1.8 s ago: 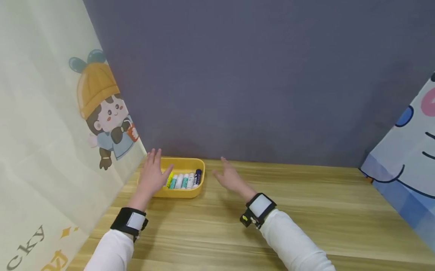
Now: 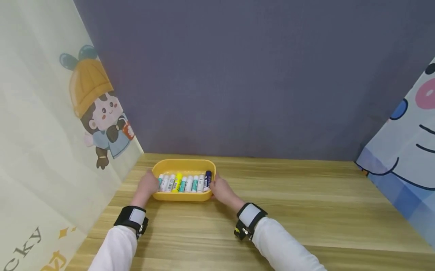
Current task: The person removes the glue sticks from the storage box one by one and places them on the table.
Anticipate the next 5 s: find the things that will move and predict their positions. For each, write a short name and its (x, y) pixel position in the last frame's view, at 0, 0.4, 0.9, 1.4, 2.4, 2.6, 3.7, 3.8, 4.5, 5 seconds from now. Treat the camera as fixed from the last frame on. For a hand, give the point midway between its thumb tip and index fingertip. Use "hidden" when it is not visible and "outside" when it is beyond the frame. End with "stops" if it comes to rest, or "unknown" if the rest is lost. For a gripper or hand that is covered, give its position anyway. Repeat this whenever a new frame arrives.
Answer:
yellow plastic storage box: (184, 180) (193, 183) (204, 187) (211, 190) stops
dark blue glue stick: (207, 179) (217, 183) (228, 188) (235, 191) (235, 195) (235, 195) (235, 195) (235, 195) (234, 196) (235, 190)
white and green glue stick: (195, 184) (204, 187) (215, 191) (223, 194) stops
left hand: (151, 176) (161, 182) (172, 187) (179, 193) (181, 193) (181, 193) (182, 193) (182, 193) (180, 193) (179, 187)
right hand: (215, 178) (225, 181) (237, 186) (245, 190) (233, 189) (233, 191) (235, 193) (236, 193) (233, 193) (236, 184)

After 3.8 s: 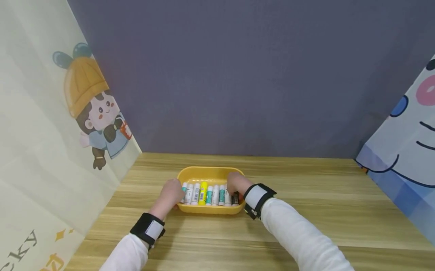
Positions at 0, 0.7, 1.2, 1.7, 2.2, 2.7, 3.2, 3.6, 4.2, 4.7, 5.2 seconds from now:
dark blue glue stick: (235, 195) (234, 195) (235, 189) (255, 166) (265, 166) (264, 173) stops
left hand: (182, 193) (180, 193) (179, 187) (178, 181) stops
right hand: (236, 192) (233, 192) (236, 184) (255, 159) (266, 163) (266, 169) (266, 173) stops

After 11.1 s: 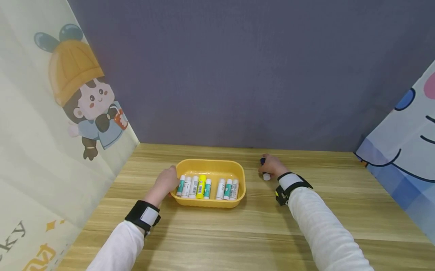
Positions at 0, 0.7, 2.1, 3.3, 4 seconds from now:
dark blue glue stick: (264, 169) (272, 164) hidden (321, 207) (321, 207)
right hand: (264, 163) (271, 160) (254, 153) (216, 193) unknown

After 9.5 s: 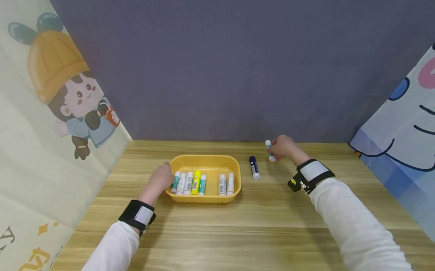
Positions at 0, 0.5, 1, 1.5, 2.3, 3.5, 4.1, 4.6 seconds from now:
white and green glue stick: (270, 151) (267, 164) (264, 168) stops
right hand: (272, 148) (270, 165) (267, 169) (266, 169) (266, 167) (208, 160) (210, 178) (215, 182)

